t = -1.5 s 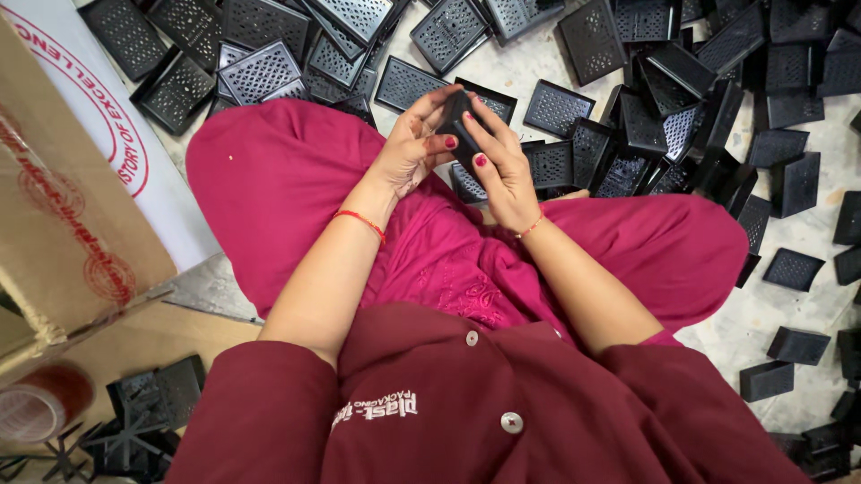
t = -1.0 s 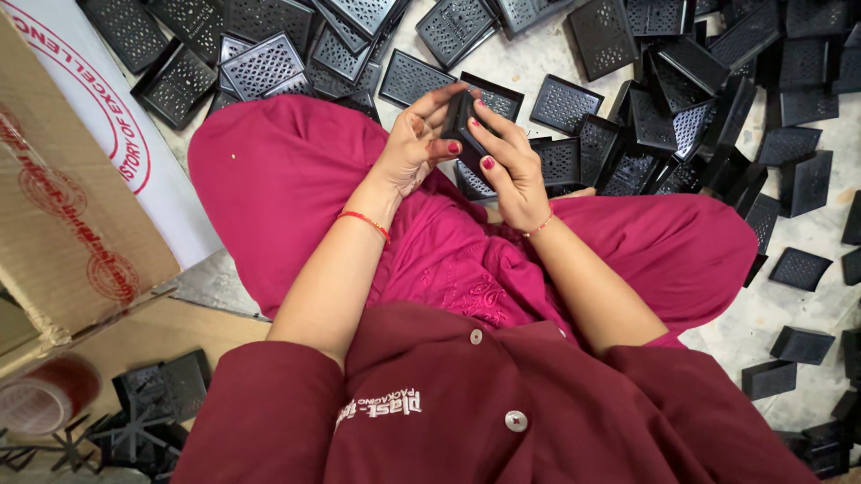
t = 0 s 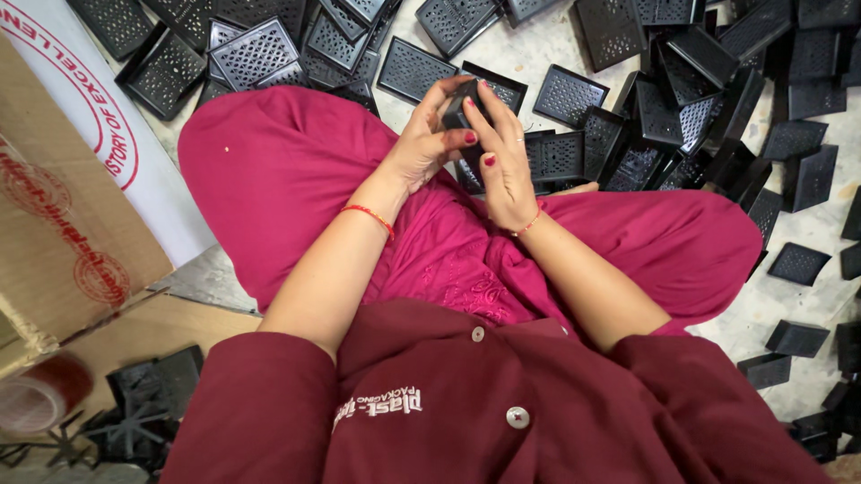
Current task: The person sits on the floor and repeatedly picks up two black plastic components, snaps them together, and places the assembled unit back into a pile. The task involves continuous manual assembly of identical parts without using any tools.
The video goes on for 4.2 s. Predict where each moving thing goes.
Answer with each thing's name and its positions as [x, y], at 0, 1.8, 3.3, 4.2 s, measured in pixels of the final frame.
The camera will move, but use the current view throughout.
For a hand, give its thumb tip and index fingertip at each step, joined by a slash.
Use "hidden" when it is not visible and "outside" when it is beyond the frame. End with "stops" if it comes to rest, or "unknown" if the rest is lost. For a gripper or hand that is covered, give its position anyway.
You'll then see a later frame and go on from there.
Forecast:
black plastic two-part case: [465, 118] outside hidden hidden
black perforated plastic half: [414, 73] [414, 73] [459, 94] [481, 110]
black perforated plastic half: [498, 87] [498, 87] [491, 104] [492, 111]
left hand: [472, 138]/[470, 81] outside [459, 133]/[465, 58] [483, 133]/[476, 85]
right hand: [484, 152]/[472, 100] [468, 127]/[475, 98] [476, 127]/[501, 57] [498, 105]/[496, 73]

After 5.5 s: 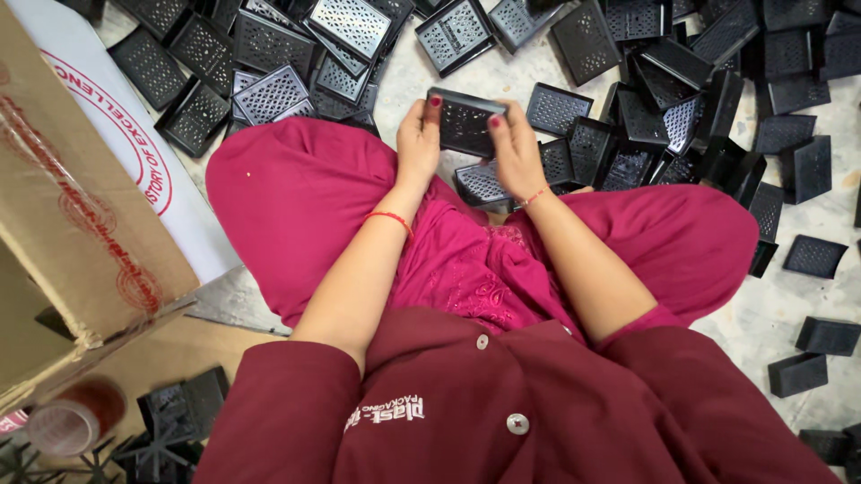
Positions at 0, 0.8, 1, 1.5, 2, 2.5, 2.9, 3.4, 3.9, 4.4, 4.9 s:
black perforated plastic half: [557, 110] [557, 110] [551, 109] [487, 127] [513, 121] [476, 157] [474, 165] [471, 166] [467, 159] [465, 169] [470, 161]
black perforated plastic half: [455, 35] [455, 35] [455, 35] [455, 35] [451, 48] [458, 143] [460, 153] [460, 159] [460, 156] [456, 159] [460, 153]
left hand: [438, 95]/[449, 109] outside outside [439, 73]/[428, 44] [434, 91]/[425, 45] [463, 124]/[446, 90] [444, 122]/[447, 95] [462, 142]/[461, 105] [463, 148]/[460, 107] [455, 146]/[452, 105] [456, 144]/[451, 103]
right hand: [498, 116]/[491, 105] [515, 126]/[516, 112] [520, 118]/[516, 118] [502, 104]/[503, 71] [518, 73]/[483, 95] [470, 102]/[467, 88] [469, 142]/[472, 98] [473, 153]/[469, 110] [477, 154]/[472, 113] [470, 155]/[460, 119] [477, 146]/[468, 110]

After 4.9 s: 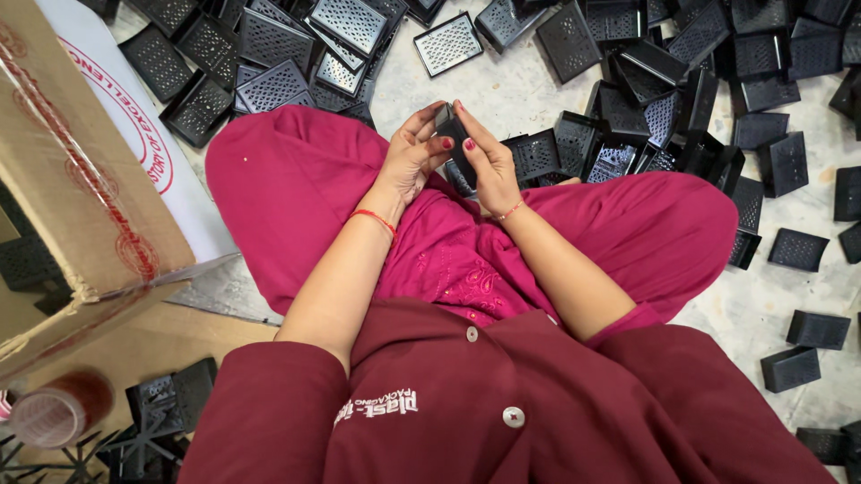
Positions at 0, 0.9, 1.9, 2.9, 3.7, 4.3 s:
black perforated plastic half: [459, 142] [436, 108] hidden hidden hidden hidden
black perforated plastic half: [451, 147] [432, 115] hidden hidden hidden hidden
black perforated plastic half: [534, 155] [534, 155] [534, 155] [607, 81] [460, 149] [471, 135]
black perforated plastic half: hidden hidden hidden [543, 159] [443, 160] [448, 142]
left hand: [448, 142]/[443, 105] [395, 98]/[406, 81] unknown
right hand: [467, 142]/[459, 108] [457, 140]/[465, 101] [480, 163]/[473, 150] [665, 91]/[630, 33] [457, 157]/[451, 113] [480, 151]/[474, 114]

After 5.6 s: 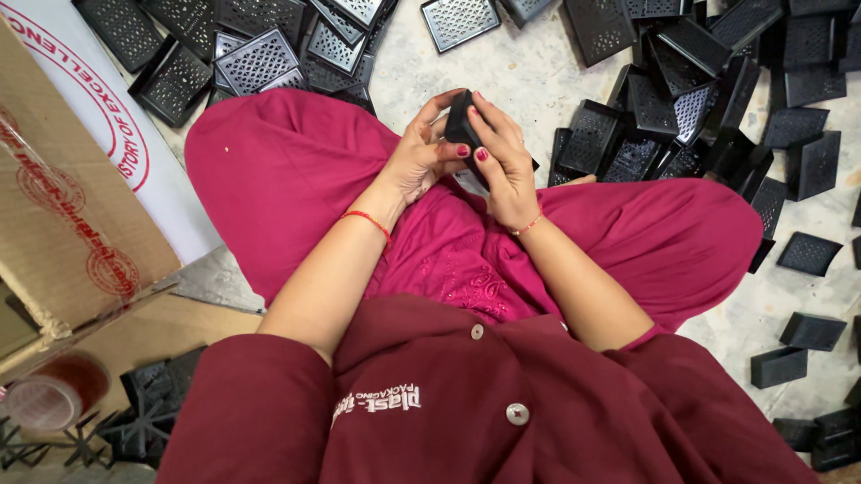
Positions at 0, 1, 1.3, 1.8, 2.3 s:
black perforated plastic half: [471, 132] [453, 101] [445, 88] [15, 49] hidden
black perforated plastic half: [460, 132] [448, 109] [442, 94] [5, 59] hidden
black perforated plastic half: [485, 156] [485, 156] [485, 156] [481, 134] [491, 64]
left hand: [465, 152]/[463, 94] [413, 90]/[436, 64] [404, 78]/[428, 66] [90, 140]/[56, 131] [1, 223]/outside
right hand: [479, 154]/[469, 114] [470, 144]/[486, 107] [486, 124]/[495, 101] [481, 155]/[495, 145] [513, 81]/[505, 67]

